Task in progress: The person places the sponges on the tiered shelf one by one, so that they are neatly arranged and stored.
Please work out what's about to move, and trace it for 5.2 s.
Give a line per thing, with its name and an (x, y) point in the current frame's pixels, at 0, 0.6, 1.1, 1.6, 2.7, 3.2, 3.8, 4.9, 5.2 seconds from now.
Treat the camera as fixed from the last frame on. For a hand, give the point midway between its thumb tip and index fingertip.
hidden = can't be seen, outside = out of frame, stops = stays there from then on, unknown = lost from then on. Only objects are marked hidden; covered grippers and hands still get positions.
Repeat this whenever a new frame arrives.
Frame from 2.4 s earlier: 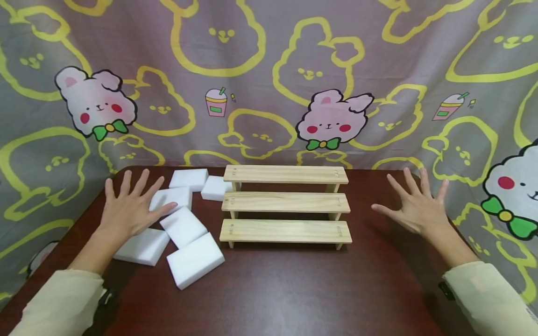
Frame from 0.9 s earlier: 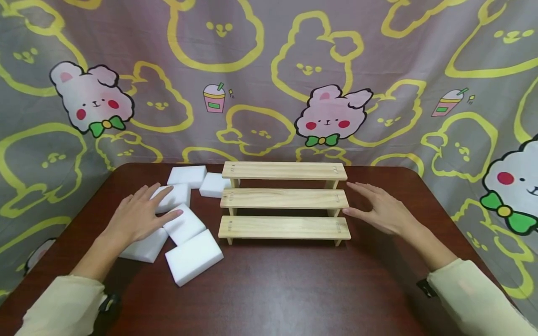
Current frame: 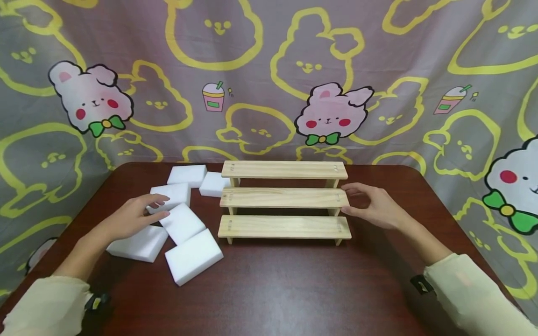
white rectangular sponge: (139, 243) (139, 243) (140, 241) (137, 241) (141, 218) (159, 194) (175, 190) (206, 173) (210, 171)
left hand: (168, 209) (138, 227) (129, 239) (124, 239) (127, 219) (143, 199) (158, 190) (189, 178) (193, 176)

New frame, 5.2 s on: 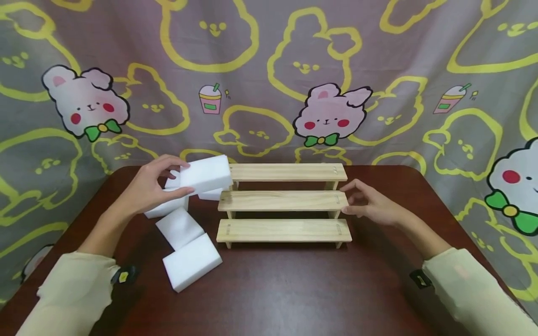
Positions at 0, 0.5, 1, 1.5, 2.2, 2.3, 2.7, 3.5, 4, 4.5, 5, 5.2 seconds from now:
white rectangular sponge: (206, 175) (220, 173) (235, 172) (254, 168) (277, 161) (280, 162) (293, 163) (305, 162) (312, 163) stops
left hand: (190, 180) (204, 178) (220, 176) (239, 171) (262, 163) (266, 164) (279, 164) (292, 163) (299, 164) stops

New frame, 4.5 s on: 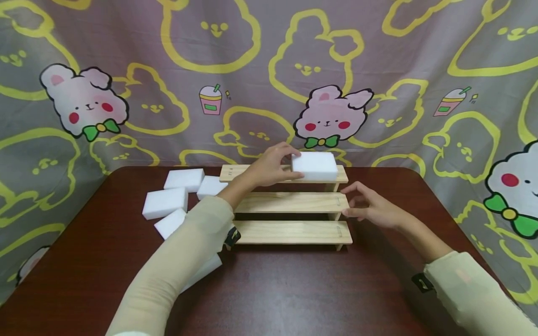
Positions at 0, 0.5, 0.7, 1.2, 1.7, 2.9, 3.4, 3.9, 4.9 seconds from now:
left hand: (301, 166) (300, 166) (301, 166) (300, 167) (287, 166) (225, 180) (200, 189) (169, 195) (153, 205)

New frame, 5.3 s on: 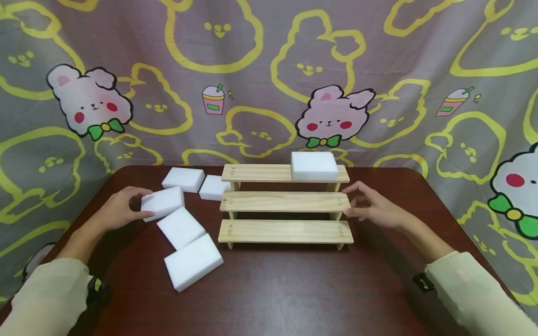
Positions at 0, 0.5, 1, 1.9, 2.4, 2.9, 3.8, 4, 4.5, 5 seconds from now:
white rectangular sponge: (163, 203) (162, 204) (152, 202) (155, 192) (171, 190) (185, 183) (192, 173) (193, 172) (194, 171) (199, 167)
left hand: (151, 205) (151, 207) (143, 206) (148, 197) (161, 193) (176, 186) (183, 176) (185, 176) (186, 174) (192, 172)

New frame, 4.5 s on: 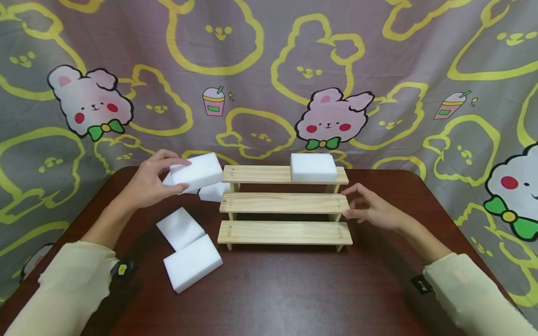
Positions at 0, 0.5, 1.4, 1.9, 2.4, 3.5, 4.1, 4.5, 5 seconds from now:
white rectangular sponge: (197, 173) (201, 169) (223, 165) (240, 164) (253, 166) (261, 167) stops
left hand: (187, 175) (192, 173) (215, 167) (229, 167) (242, 167) (252, 168) (252, 168) (250, 167) (232, 170)

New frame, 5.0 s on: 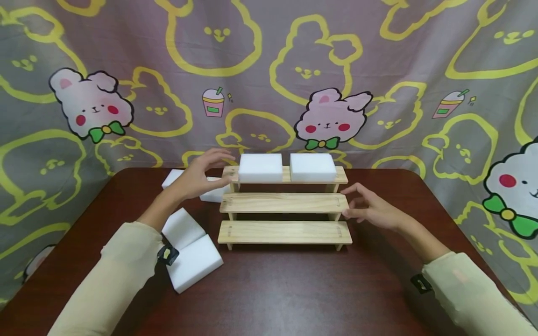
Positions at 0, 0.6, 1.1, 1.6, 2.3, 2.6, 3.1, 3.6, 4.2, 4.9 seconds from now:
white rectangular sponge: (195, 263) (195, 263) (195, 263) (195, 263) (189, 243) (192, 241) (195, 239) (195, 236) (194, 232) (189, 214)
white rectangular sponge: (182, 229) (182, 229) (182, 229) (182, 229) (163, 213) (158, 215) (156, 213) (156, 213) (156, 213) hidden
left hand: (232, 171) (210, 191) (204, 221) (205, 235) (196, 223) (202, 227) (207, 233) (201, 233) (195, 233) (189, 216)

